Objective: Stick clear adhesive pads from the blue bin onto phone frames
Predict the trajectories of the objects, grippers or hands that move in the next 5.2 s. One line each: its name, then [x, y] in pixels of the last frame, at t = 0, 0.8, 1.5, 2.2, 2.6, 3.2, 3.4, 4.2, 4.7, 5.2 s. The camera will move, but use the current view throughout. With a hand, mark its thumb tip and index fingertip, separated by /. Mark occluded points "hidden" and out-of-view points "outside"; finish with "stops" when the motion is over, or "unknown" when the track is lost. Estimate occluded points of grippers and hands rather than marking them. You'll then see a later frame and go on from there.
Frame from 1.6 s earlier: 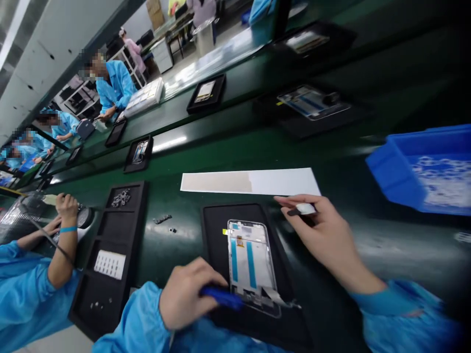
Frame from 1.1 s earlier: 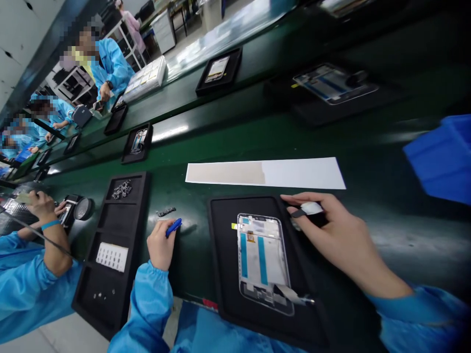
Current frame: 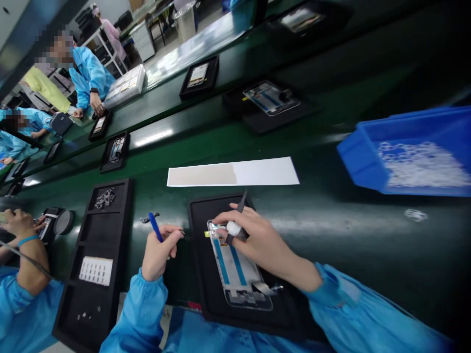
blue pen-like tool with cream tip: [156, 228] [167, 236] [187, 223] [187, 220] [189, 228] [191, 230] [190, 231] [193, 237] [187, 220] [189, 218]
black tweezers with white wrap: [235, 225] [251, 233] [253, 224] [260, 217] [259, 217] [257, 218] [257, 217] [258, 218] [262, 221] [259, 224]
tiny black component: [183, 232] [204, 230] [227, 228] [230, 219] [231, 218] [231, 219] [231, 219] [232, 219] [229, 219] [228, 221]
left hand: [180, 229]/[180, 231] [164, 225]/[193, 236] [199, 218]/[197, 221] [200, 218]/[186, 215] [205, 222]/[190, 224] [206, 225]/[194, 227] [205, 225]/[195, 227] [209, 229]/[201, 231] [198, 216]/[185, 216] [200, 215]/[188, 213]
right hand: [224, 227]/[216, 224] [225, 232]/[225, 225] [229, 224]/[234, 218] [236, 218]/[240, 212] [233, 220]/[239, 213] [234, 221]/[238, 213] [235, 220]/[238, 213] [234, 221]/[238, 213] [237, 221]/[240, 215] [234, 225]/[236, 218]

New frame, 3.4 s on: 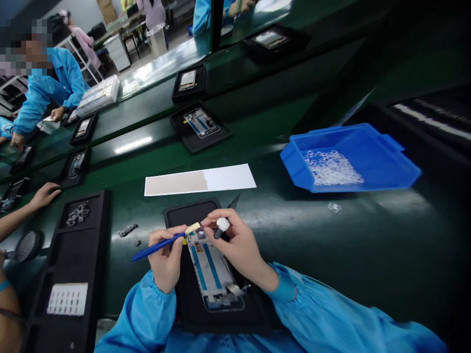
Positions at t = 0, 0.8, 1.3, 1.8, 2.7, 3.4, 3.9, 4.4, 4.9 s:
blue pen-like tool with cream tip: [166, 242] [169, 248] [163, 231] [165, 229] [159, 246] [164, 255] stops
black tweezers with white wrap: [224, 223] [225, 223] [228, 225] [225, 229] [246, 222] stops
left hand: [179, 235]/[171, 238] [183, 239]/[176, 242] [173, 226]/[162, 227] [175, 225]/[164, 224] [172, 236]/[164, 241] [182, 241]/[174, 247] stops
right hand: [206, 226]/[208, 220] [205, 227]/[208, 220] [208, 228]/[209, 222] [205, 232]/[206, 225] [219, 214]/[219, 216] [220, 217]/[216, 219] stops

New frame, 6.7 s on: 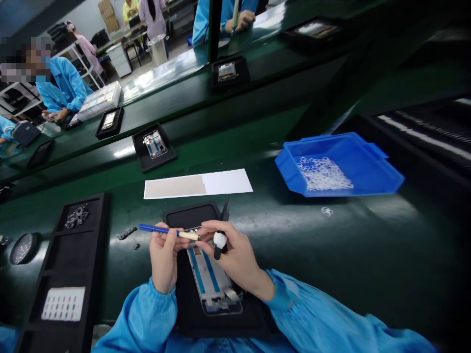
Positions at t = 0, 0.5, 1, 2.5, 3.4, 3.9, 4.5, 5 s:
blue pen-like tool with cream tip: [169, 231] [167, 231] [168, 231] [176, 278] [175, 276] [169, 253] [174, 236] [180, 226]
black tweezers with white wrap: [220, 236] [222, 230] [222, 233] [231, 240] [224, 226] [222, 225] [371, 167] [222, 222]
left hand: [175, 227]/[165, 227] [173, 226]/[165, 226] [175, 226]/[165, 225] [190, 255]/[183, 265] [189, 256]/[185, 269] [182, 246]/[172, 250] [186, 233]/[180, 231] [191, 228]/[184, 216]
right hand: [198, 240]/[200, 227] [200, 238]/[203, 221] [204, 239]/[202, 224] [209, 240]/[208, 237] [204, 231]/[206, 218] [203, 234]/[204, 220] [327, 170]/[330, 161] [221, 226]/[207, 222]

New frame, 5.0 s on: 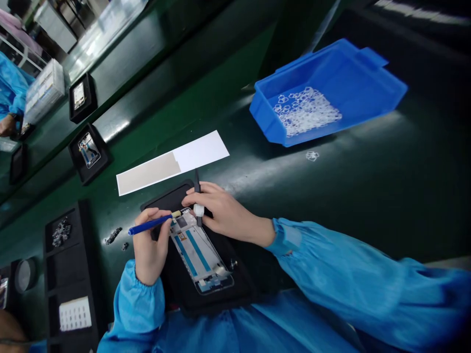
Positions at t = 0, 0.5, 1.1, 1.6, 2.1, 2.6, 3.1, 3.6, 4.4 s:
blue pen-like tool with cream tip: [155, 223] [154, 222] [172, 227] [125, 229] [187, 234] [194, 230] [195, 230] [188, 252] [190, 247]
black tweezers with white wrap: [199, 204] [198, 204] [199, 205] [198, 207] [227, 186] [218, 194] [216, 193] [207, 203] [208, 202]
left hand: [167, 220]/[157, 211] [168, 219]/[157, 211] [181, 219]/[182, 214] [143, 220]/[137, 223] [171, 231]/[179, 215] [174, 229]/[181, 216] [177, 232]/[183, 215] [169, 241]/[179, 230] [169, 240]/[180, 222]
right hand: [199, 207]/[182, 209] [198, 207]/[185, 209] [202, 207]/[186, 210] [197, 208]/[185, 211] [210, 182]/[195, 172] [194, 195]/[194, 197] [192, 199]/[194, 200] [187, 209]/[193, 212] [188, 207]/[193, 213]

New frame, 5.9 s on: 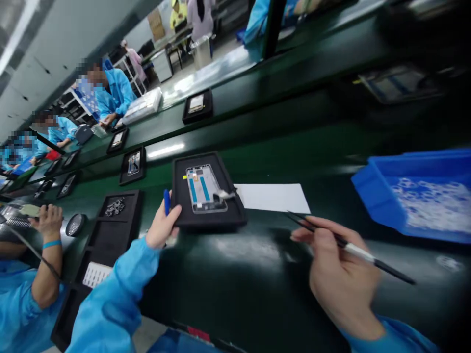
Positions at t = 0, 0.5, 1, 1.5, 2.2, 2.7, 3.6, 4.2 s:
blue pen-like tool with cream tip: [167, 202] [136, 175] [138, 169] [205, 291] [242, 335] [217, 329] [152, 244] [155, 243]
black tweezers with white wrap: [355, 250] [305, 231] [302, 220] [355, 223] [273, 233] [264, 233] [269, 239] [269, 239]
black tray with phone frame: [205, 189] [182, 153] stops
black tray with phone frame: [133, 165] [130, 163] [135, 157] [223, 223] [240, 281] [239, 295] [244, 294] [244, 294]
left hand: [180, 204]/[171, 193] [140, 179]/[135, 175] [136, 175]/[137, 171] [178, 279]/[195, 276] [227, 324]/[236, 302] [224, 318]/[222, 294] [159, 241]/[161, 240] [159, 242]/[161, 238]
right hand: [314, 225]/[303, 220] [279, 218]/[270, 216] [283, 209]/[271, 207] [335, 205]/[308, 200] [258, 230]/[250, 220] [249, 228]/[242, 222] [250, 231]/[245, 225] [251, 230]/[245, 225]

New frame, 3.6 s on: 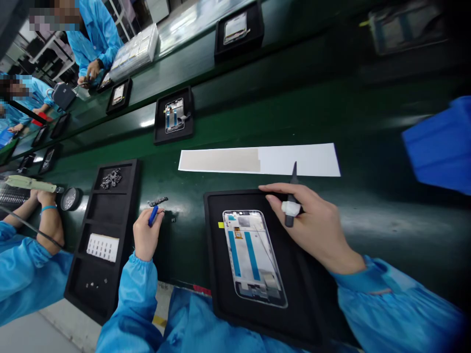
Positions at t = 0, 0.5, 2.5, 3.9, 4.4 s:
blue pen-like tool with cream tip: [154, 216] [157, 214] [206, 223] [213, 204] [214, 208]
black tweezers with white wrap: [291, 204] [291, 204] [309, 221] [298, 224] [300, 221]
left hand: [162, 212]/[163, 211] [161, 213]/[163, 208] [185, 210]/[223, 231] [234, 206]/[227, 205] [236, 209]/[230, 209]
right hand: [269, 197]/[262, 190] [269, 196]/[262, 190] [266, 211]/[270, 198] [264, 216]/[267, 201] [263, 217]/[270, 199]

